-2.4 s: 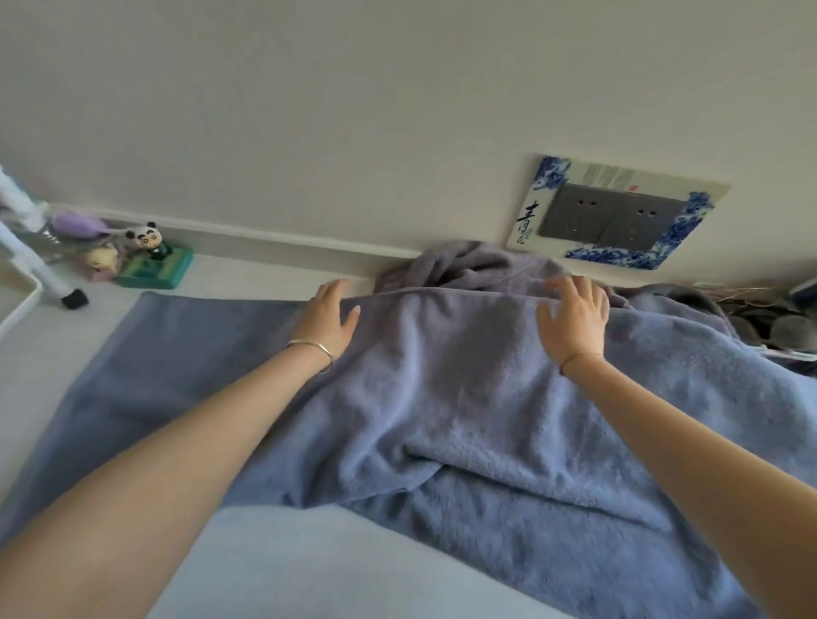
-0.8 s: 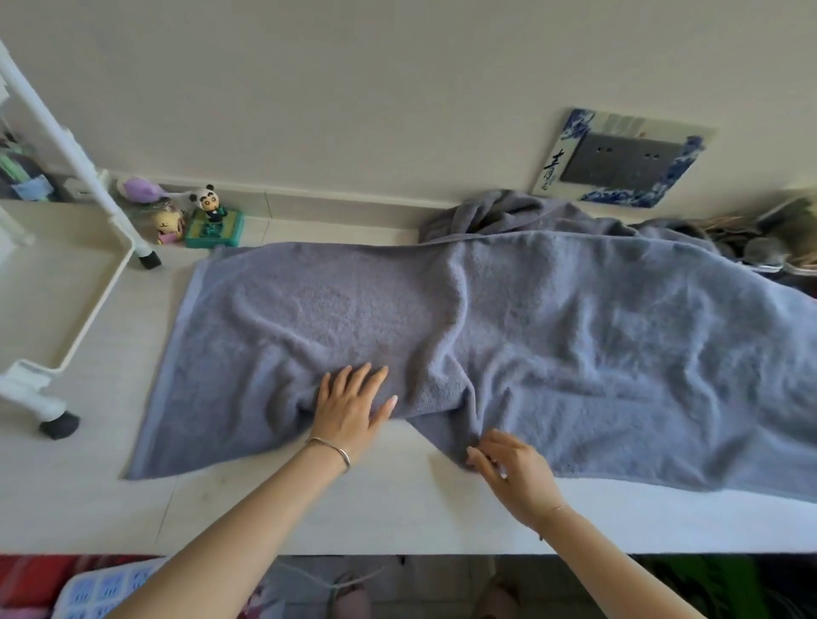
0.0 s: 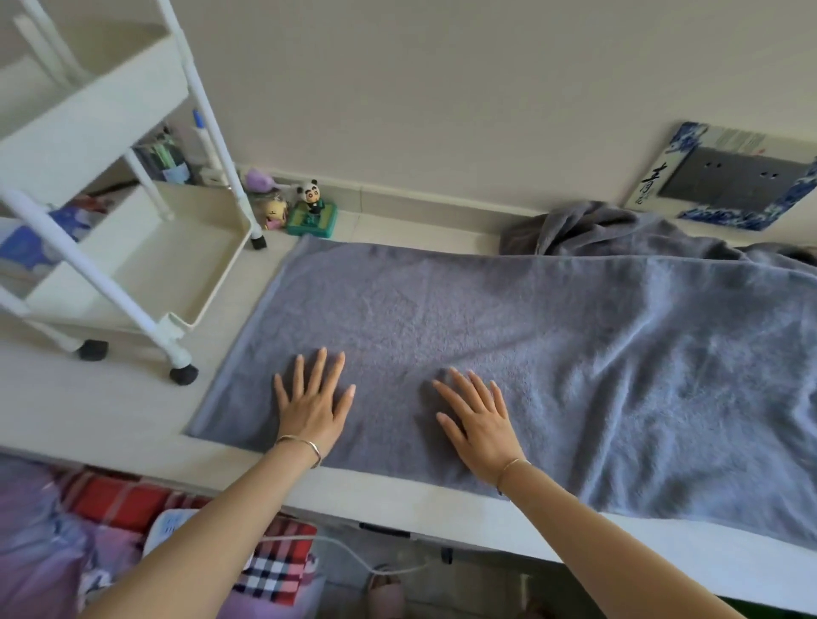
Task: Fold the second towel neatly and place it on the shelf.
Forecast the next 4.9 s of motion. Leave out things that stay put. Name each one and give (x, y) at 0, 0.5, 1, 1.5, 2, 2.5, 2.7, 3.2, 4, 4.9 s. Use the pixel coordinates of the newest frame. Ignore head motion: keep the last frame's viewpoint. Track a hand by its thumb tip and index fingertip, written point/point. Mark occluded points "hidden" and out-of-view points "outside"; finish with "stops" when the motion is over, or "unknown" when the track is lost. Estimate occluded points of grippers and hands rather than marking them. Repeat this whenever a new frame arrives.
gray-blue bath towel: (549, 376) (532, 371) (567, 365) (621, 370) (652, 369) (648, 360) (607, 358) (480, 375) (475, 402) (493, 379)
left hand: (351, 386)/(337, 350) (418, 359)/(403, 329) (670, 413)/(627, 371) outside/(803, 385) outside (795, 362)/(765, 327) (637, 327)/(608, 304) (369, 341)/(374, 347) (453, 413)/(402, 396) (450, 319)/(471, 319)
right hand: (445, 413)/(436, 377) (479, 380)/(478, 350) (709, 455)/(717, 429) outside outside outside (763, 294)/(749, 254) (446, 308)/(435, 300) (486, 371)/(492, 343) (476, 164)/(475, 168)

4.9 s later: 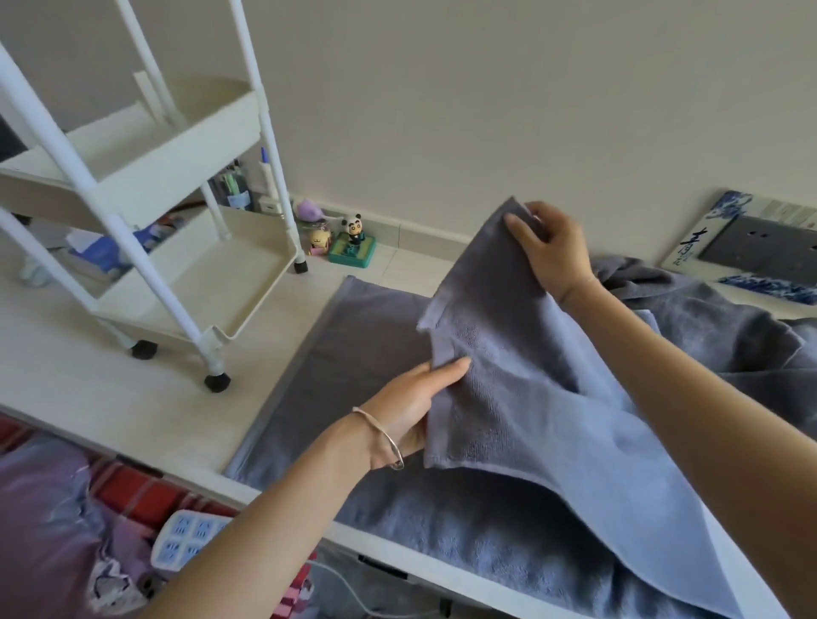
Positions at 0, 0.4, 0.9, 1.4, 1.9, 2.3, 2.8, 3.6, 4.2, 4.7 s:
gray-blue bath towel: (504, 428) (415, 406) (377, 371) (380, 380) (432, 382) (436, 391) (436, 411) (435, 408) (440, 416) (435, 405)
left hand: (467, 363)/(488, 366) (321, 361)/(332, 369) (300, 361)/(302, 345) (264, 383)/(262, 404) (275, 396)/(261, 407) (249, 436)/(223, 456) (235, 445)/(216, 468) (377, 417)/(381, 390) (397, 352)/(385, 328) (396, 354)/(384, 329)
right hand: (508, 219)/(507, 222) (374, 239)/(379, 247) (377, 233)/(378, 234) (357, 270)/(362, 272) (336, 337)/(340, 328) (295, 475)/(301, 461) (320, 478)/(320, 482) (413, 439)/(412, 412) (466, 329)/(466, 313) (464, 301)/(465, 300)

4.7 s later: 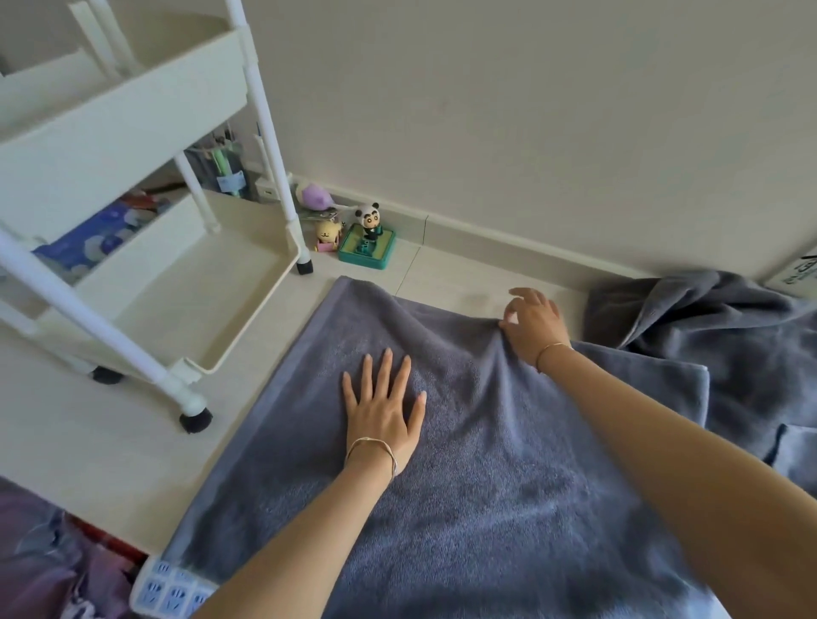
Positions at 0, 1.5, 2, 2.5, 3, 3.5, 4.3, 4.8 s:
gray-blue bath towel: (466, 453) (481, 482) (464, 499) (463, 519) (462, 510) (463, 509) (456, 473) (468, 462)
left hand: (421, 391)/(405, 353) (559, 587)/(536, 531) (573, 616)/(552, 531) outside outside outside/(568, 567) (590, 481)/(566, 418) (611, 450)/(578, 391)
right hand: (505, 318)/(504, 316) outside outside outside outside outside (651, 492)/(633, 438) (655, 436)/(648, 394)

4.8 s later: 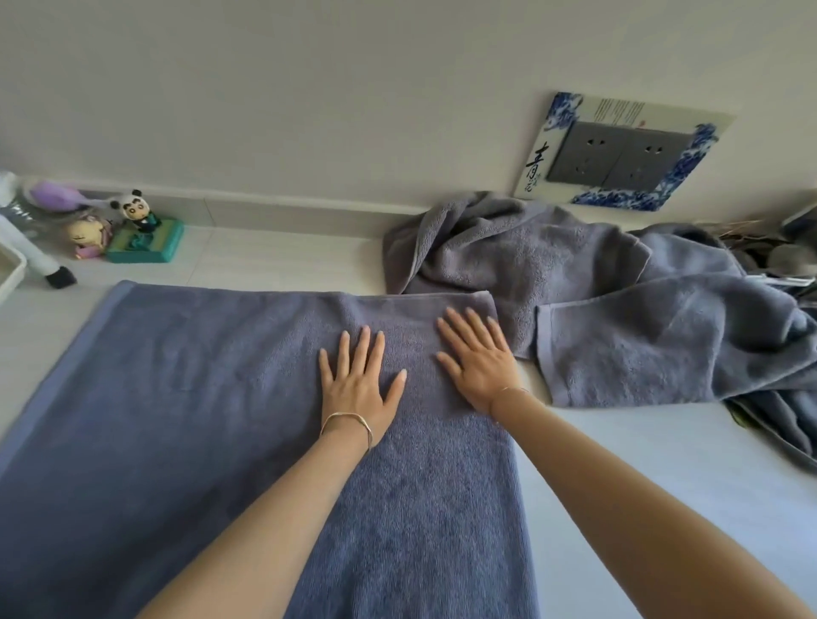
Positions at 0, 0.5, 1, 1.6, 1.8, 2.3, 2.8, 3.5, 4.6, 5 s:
gray-blue bath towel: (274, 428) (264, 436) (233, 462) (177, 468) (162, 471) (318, 463) (349, 492) (338, 557) (366, 456) (357, 471)
left hand: (401, 371)/(379, 329) (415, 399)/(400, 348) (331, 459)/(316, 415) (34, 481)/(105, 441) (157, 542)/(219, 483) (292, 514)/(296, 483) (287, 551)/(283, 419) (238, 482)/(235, 471) (224, 351)/(221, 358) (222, 436)/(175, 461)
right hand: (438, 346)/(441, 314) (498, 406)/(508, 380) (472, 454)/(456, 425) (233, 390)/(245, 369) (278, 400)/(283, 378) (357, 528)/(403, 529) (437, 486)/(453, 421) (503, 520)/(512, 509) (506, 372)/(512, 376) (502, 427)/(517, 446)

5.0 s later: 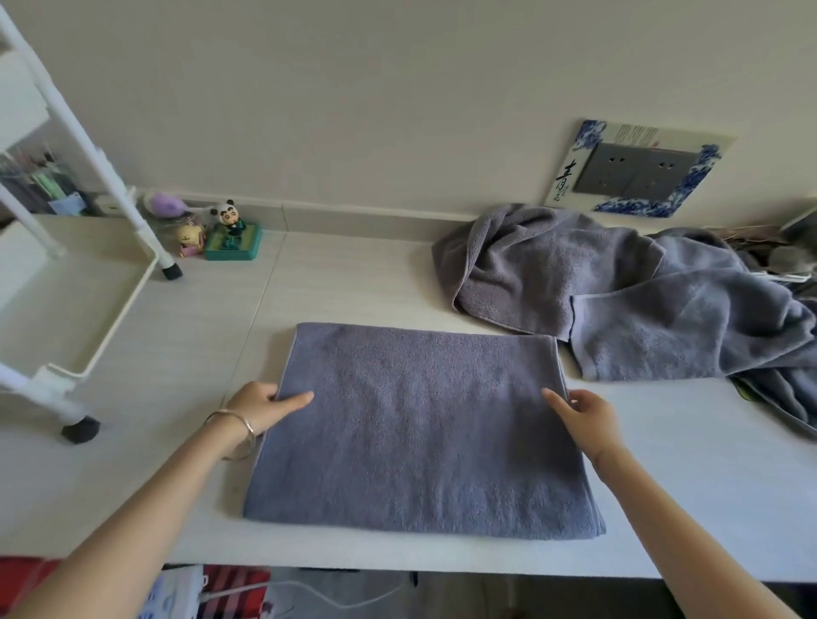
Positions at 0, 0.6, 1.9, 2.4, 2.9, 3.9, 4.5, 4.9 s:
gray-blue bath towel: (425, 425) (422, 428) (418, 418) (414, 416) (422, 425) (389, 420) (358, 399) (343, 422)
left hand: (317, 395)/(283, 413) (312, 373)/(307, 379) (307, 339)/(284, 329) (383, 416)/(364, 390) (338, 413)/(302, 387) (261, 396)/(301, 396) (261, 407)/(299, 401) (292, 397)/(279, 369)
right hand: (542, 393)/(554, 410) (533, 385)/(543, 397) (532, 365)/(555, 349) (425, 423)/(434, 389) (528, 439)/(558, 409) (433, 373)/(426, 346) (297, 422)/(313, 373) (366, 372)/(363, 349)

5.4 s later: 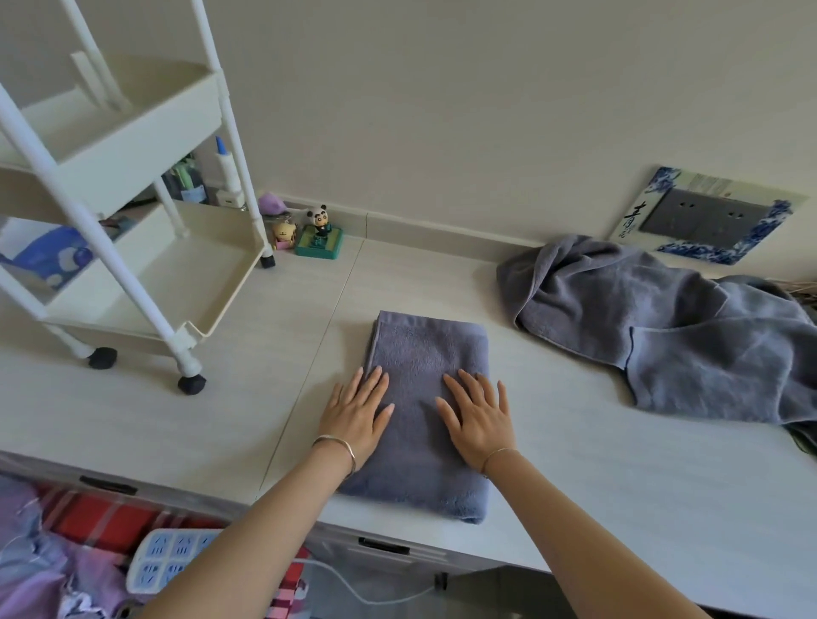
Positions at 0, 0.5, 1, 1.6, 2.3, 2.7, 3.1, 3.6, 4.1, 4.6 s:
gray-blue bath towel: (421, 408) (424, 429) (421, 430) (448, 337) outside outside outside outside outside outside
left hand: (396, 406)/(384, 368) (419, 391)/(401, 359) (366, 408)/(316, 410) (395, 296)/(365, 321) outside unknown
right hand: (438, 401)/(445, 371) (472, 415)/(481, 421) (485, 396)/(516, 403) (517, 312)/(517, 319) outside outside outside outside outside outside

